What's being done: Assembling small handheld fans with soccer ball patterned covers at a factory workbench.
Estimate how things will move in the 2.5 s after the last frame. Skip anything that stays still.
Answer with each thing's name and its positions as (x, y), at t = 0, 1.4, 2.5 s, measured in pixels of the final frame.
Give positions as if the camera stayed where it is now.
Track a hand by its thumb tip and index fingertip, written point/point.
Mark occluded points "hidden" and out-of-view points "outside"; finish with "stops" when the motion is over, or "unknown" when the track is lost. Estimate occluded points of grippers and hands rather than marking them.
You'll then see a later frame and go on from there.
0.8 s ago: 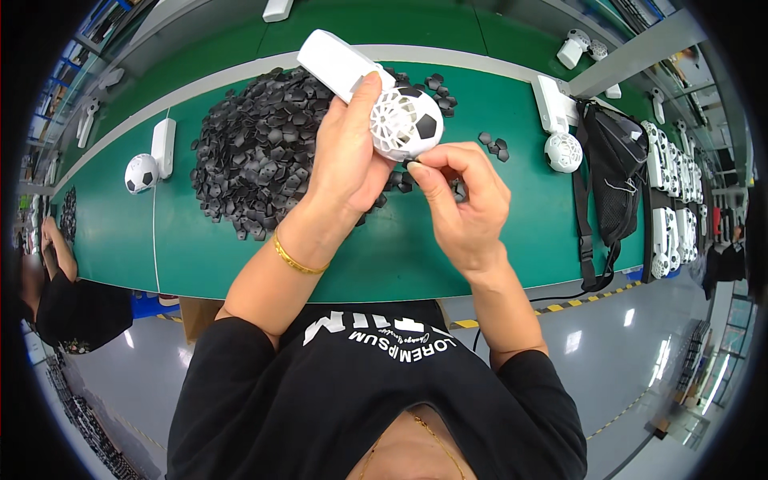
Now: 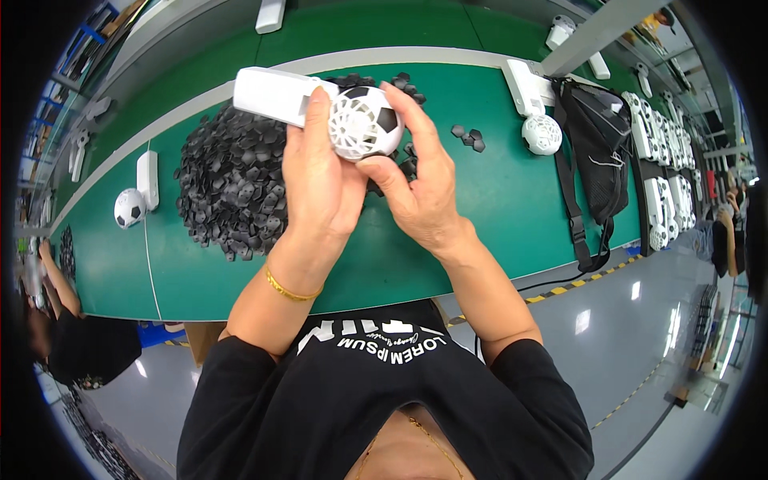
white handheld fan with soccer ball head: (330, 112) (372, 175) (370, 159)
small black pentagon patch: (373, 156) (423, 147) (379, 123)
left hand: (309, 93)/(342, 85) (370, 206)/(393, 101) (408, 162)/(333, 98)
right hand: (360, 159)/(395, 93) (426, 127)/(391, 101) (385, 123)/(396, 126)

